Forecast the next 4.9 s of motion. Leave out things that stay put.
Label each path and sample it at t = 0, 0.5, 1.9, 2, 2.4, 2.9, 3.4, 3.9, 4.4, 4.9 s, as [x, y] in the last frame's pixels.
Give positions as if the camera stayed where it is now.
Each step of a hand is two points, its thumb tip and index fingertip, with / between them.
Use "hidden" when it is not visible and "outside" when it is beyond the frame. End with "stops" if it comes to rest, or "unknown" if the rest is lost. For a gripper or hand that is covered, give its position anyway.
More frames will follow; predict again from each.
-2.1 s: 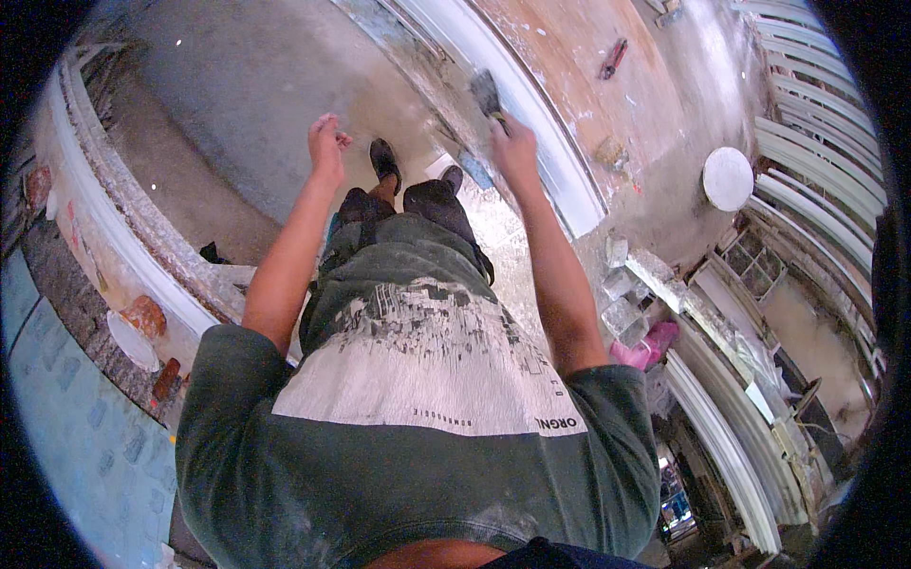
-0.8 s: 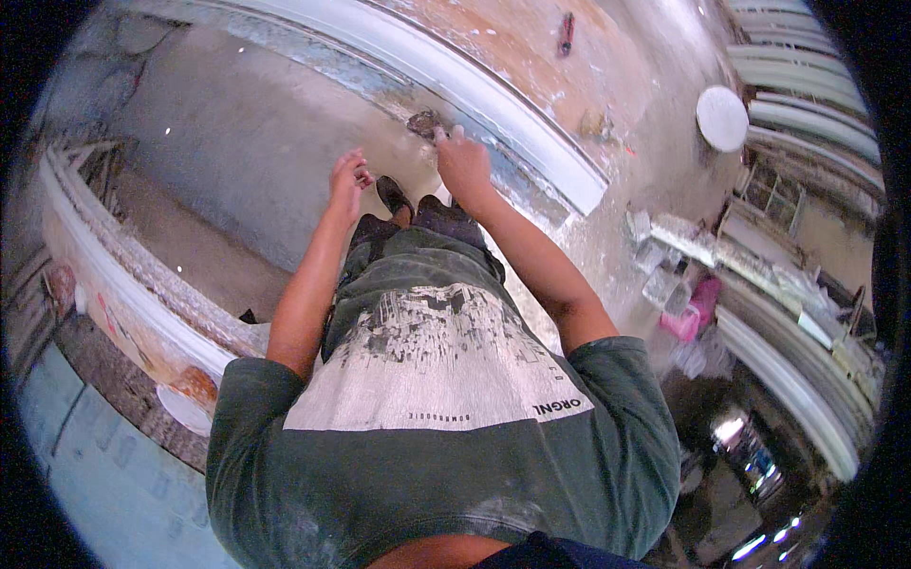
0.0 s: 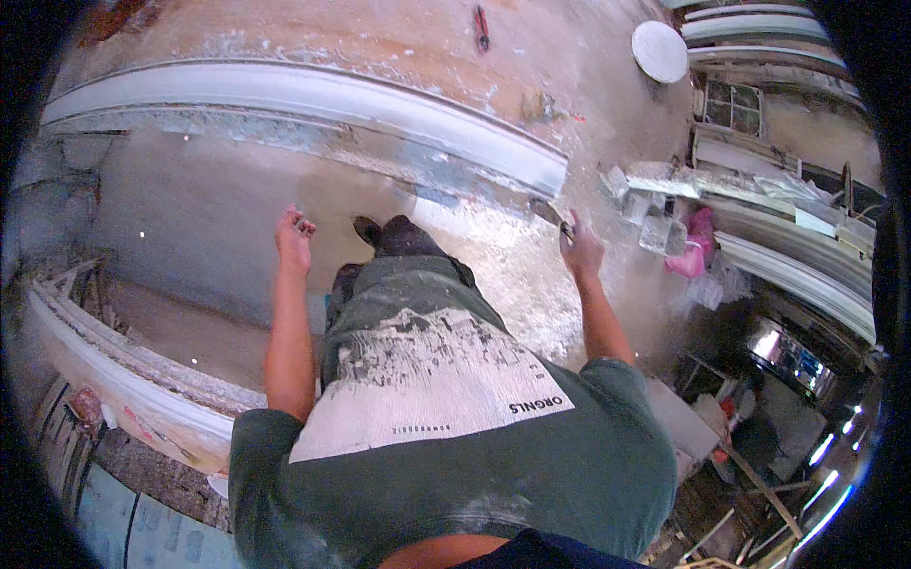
putty knife with yellow-green handle: [554, 218] [561, 114] [535, 84] [523, 92] [465, 55] [205, 38] [163, 32] stops
paintbrush with red-tipped handle: [547, 108] [547, 108] [547, 108] [547, 108] [452, 58] [175, 58] outside hidden hidden hidden
left hand: [291, 207]/[294, 202] [269, 204]/[271, 200] [260, 202]/[265, 196] [253, 217]/[256, 212] [233, 257]/[239, 258] [153, 246]/[157, 246] [100, 190]/[104, 190] [80, 194]/[84, 193] [48, 184]/[50, 182] [50, 185]/[53, 182]
right hand: [565, 231]/[568, 214] [556, 144]/[568, 127] [529, 111]/[541, 107] [524, 109]/[537, 107] [480, 88]/[492, 83] [237, 52]/[242, 42] [230, 7]/outside unknown

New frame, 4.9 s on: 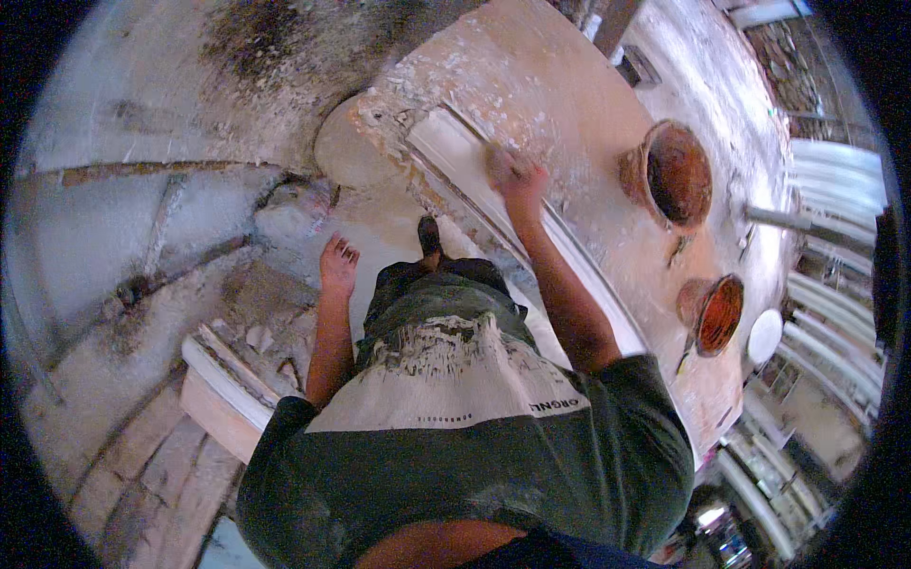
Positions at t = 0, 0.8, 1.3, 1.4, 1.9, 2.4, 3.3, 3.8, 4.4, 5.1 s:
paintbrush with red-tipped handle: [510, 162] [627, 352] [645, 338] [658, 343] [651, 402] [659, 367] [651, 383] [628, 382] [680, 426] [658, 420]
left hand: [333, 238]/[338, 234] [505, 213]/[516, 193] [503, 215]/[521, 190] [506, 217]/[519, 189] [538, 261]/[556, 225] [545, 256]/[557, 220] [512, 246]/[525, 214] [627, 351]/[630, 336] [645, 406]/[659, 393] [647, 400]/[659, 386]
right hand: [495, 164]/[501, 160] [628, 357]/[625, 345] [649, 342]/[648, 340] [661, 345]/[660, 340] [654, 397]/[649, 394] [658, 372]/[663, 367] [654, 398]/[658, 386] [633, 402]/[634, 396] [681, 434]/[683, 428] [663, 432]/[664, 427]

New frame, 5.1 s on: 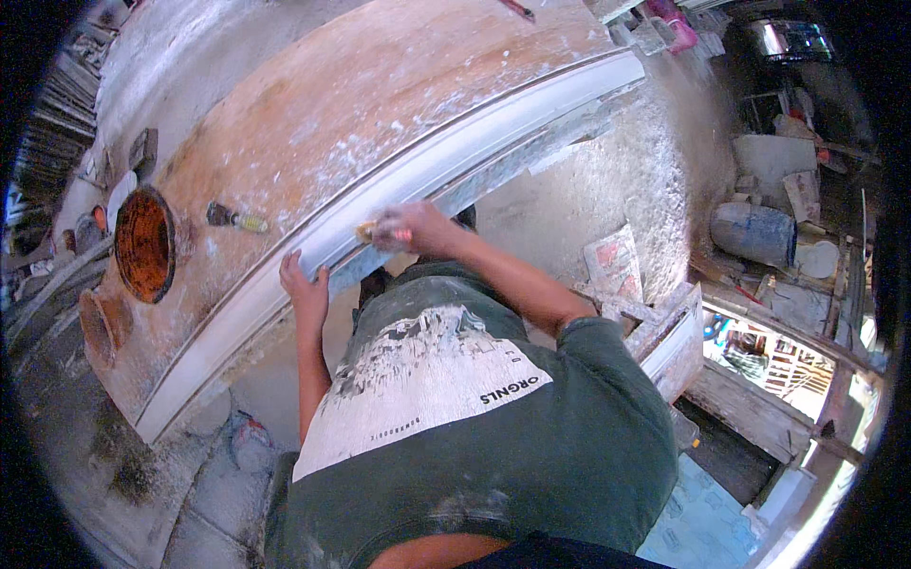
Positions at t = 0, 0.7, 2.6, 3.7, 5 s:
paintbrush with red-tipped handle: [380, 232] [510, 110] [662, 73] [330, 126] [265, 182]
left hand: [322, 269]/[297, 251] [428, 203]/[388, 189] [430, 185]/[397, 179] [481, 331]/[482, 330] [174, 425]/[175, 422]
right hand: [394, 231]/[387, 228] [488, 136]/[479, 131] [661, 70]/[655, 66] [327, 94]/[329, 100] [186, 294]/[186, 291]

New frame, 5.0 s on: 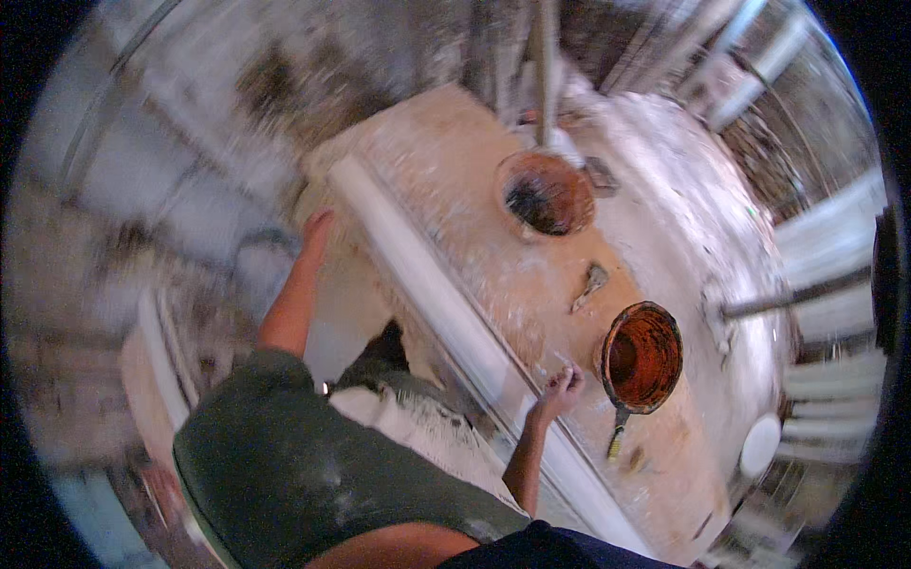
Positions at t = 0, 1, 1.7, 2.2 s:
long white plaster cornice molding: [491, 373] [542, 434] [552, 438] [550, 437]
left hand: [348, 216]/[348, 213] [360, 167]/[349, 158] [363, 166]/[349, 154] [387, 217]/[377, 207]
right hand: [575, 375]/[575, 372] [505, 399]/[508, 412] [527, 408]/[519, 407] [521, 408]/[514, 406]

